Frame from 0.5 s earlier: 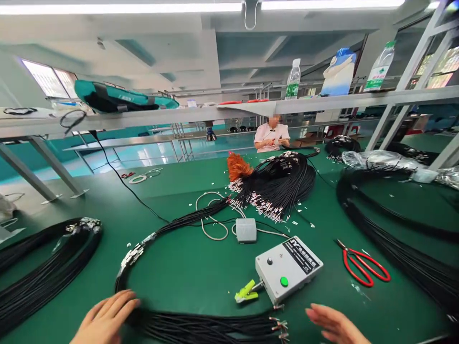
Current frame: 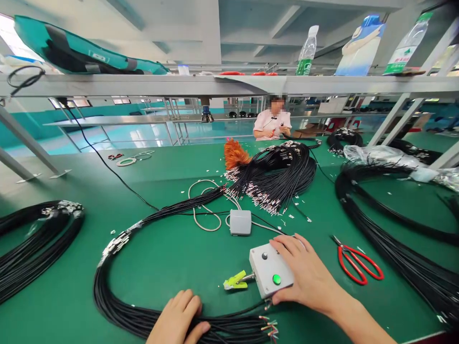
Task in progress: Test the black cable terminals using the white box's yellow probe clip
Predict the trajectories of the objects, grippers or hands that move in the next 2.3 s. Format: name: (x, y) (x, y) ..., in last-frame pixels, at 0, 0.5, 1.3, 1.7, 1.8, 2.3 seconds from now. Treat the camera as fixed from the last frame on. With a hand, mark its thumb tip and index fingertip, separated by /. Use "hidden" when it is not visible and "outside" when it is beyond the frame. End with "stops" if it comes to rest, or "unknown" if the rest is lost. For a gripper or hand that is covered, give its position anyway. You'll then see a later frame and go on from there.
white tester box with yellow probe clip: (282, 264) (290, 268) (294, 265) stops
bundle of black cables: hidden (100, 291) (104, 295) (111, 293) stops
right hand: (274, 302)/(268, 245) (281, 294)/(279, 247) (272, 336)/(260, 323) outside (261, 341)/(250, 329) (237, 314)/(239, 320)

